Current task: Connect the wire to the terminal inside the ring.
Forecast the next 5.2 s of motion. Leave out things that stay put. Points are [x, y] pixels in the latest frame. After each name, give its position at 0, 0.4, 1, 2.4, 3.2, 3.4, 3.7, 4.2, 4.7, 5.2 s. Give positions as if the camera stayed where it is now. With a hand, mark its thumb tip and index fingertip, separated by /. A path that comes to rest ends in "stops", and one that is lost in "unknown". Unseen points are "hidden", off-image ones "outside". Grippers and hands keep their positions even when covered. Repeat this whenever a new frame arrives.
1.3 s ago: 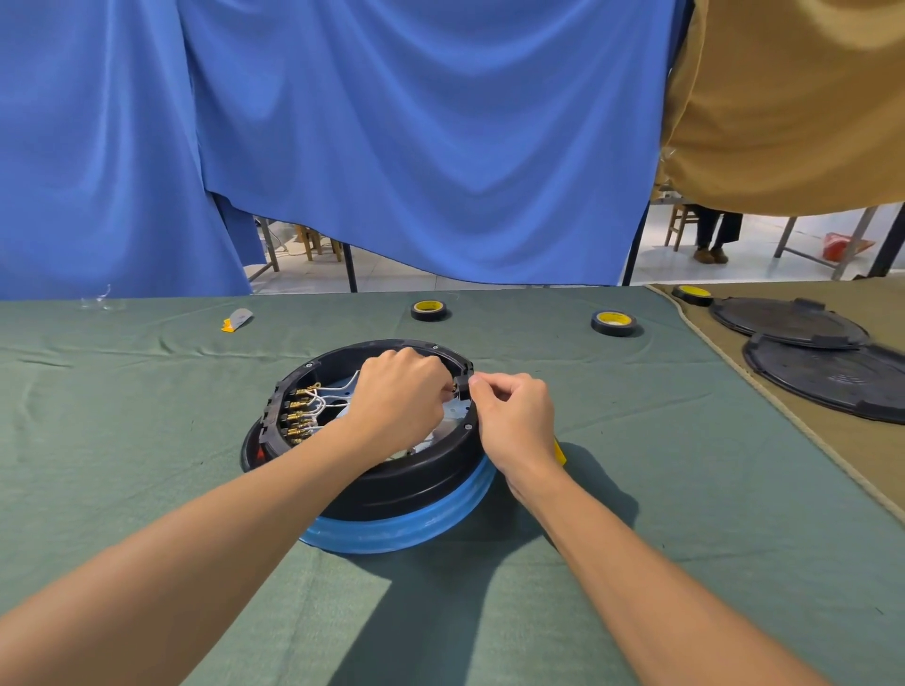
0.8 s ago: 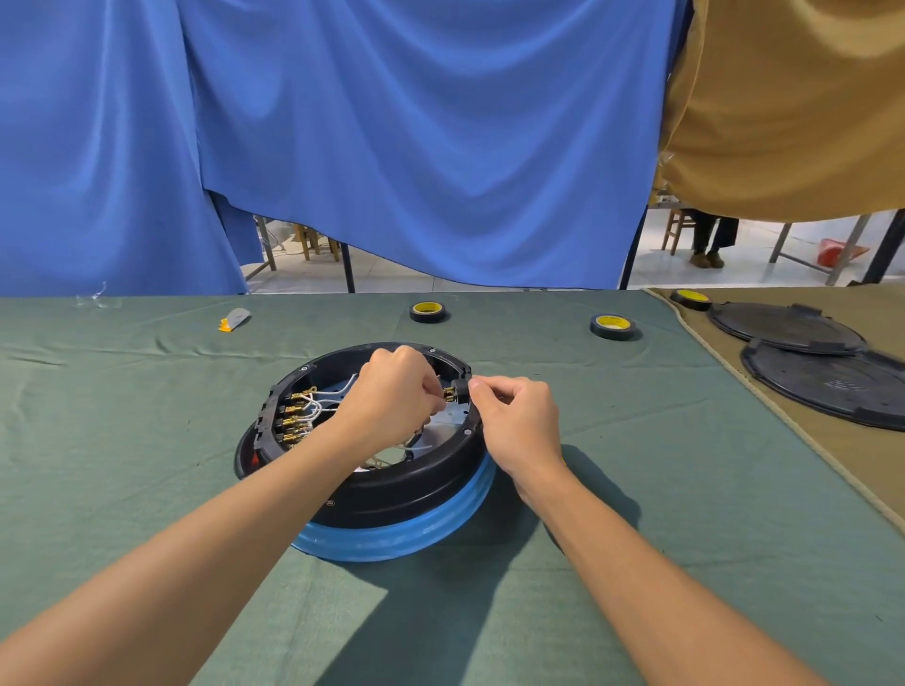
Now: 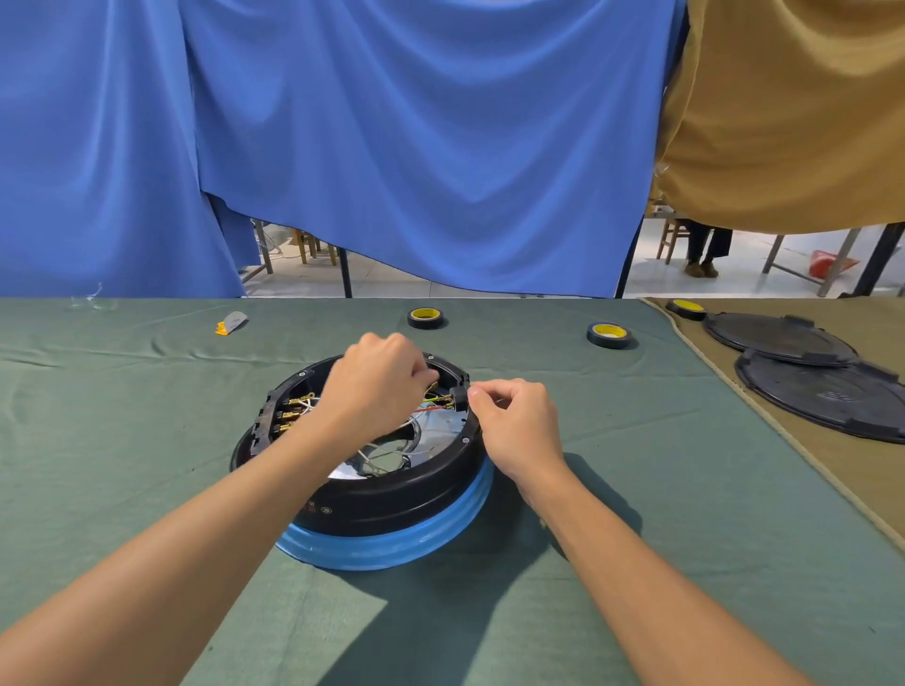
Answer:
round black and blue appliance base with wiring: [368, 460] [371, 460] [388, 505] [400, 497] [400, 498] [399, 498] [400, 500] [400, 501] [400, 484] [432, 414]
left hand: [430, 367]/[420, 386] [392, 384]/[402, 386] [398, 401]/[376, 390] [395, 393]/[409, 398] [400, 396]/[417, 399] [398, 395]/[404, 399] [407, 398]/[411, 399] [415, 405]/[415, 411] [431, 386]/[432, 394] [380, 347]/[345, 336]
right hand: [476, 383]/[465, 386] [471, 380]/[462, 382] [452, 383]/[437, 381] [449, 367]/[438, 372] [450, 368]/[438, 374] [451, 370]/[439, 375] [449, 368]/[438, 374] [449, 369]/[439, 377] [468, 386]/[457, 368] [512, 371]/[512, 358]

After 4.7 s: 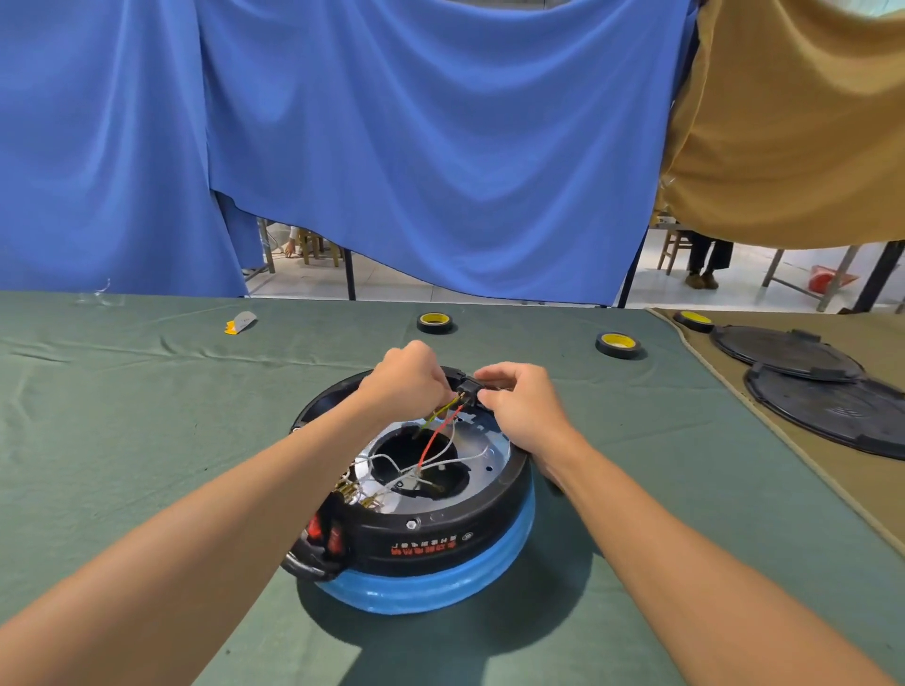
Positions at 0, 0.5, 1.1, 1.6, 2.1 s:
round black and blue appliance base with wiring: [413, 489] [447, 420] [435, 407] [417, 398] [420, 398]
yellow-handled screwdriver: hidden hidden hidden [555, 452] [566, 417]
left hand: [446, 392]/[447, 400] [399, 352]/[363, 340] [387, 369]/[340, 358] [472, 425]/[472, 394] [475, 429]/[474, 394]
right hand: [482, 393]/[472, 374] [527, 379]/[526, 366] [438, 434]/[510, 359] [552, 454]/[568, 462] [572, 417]/[578, 426]

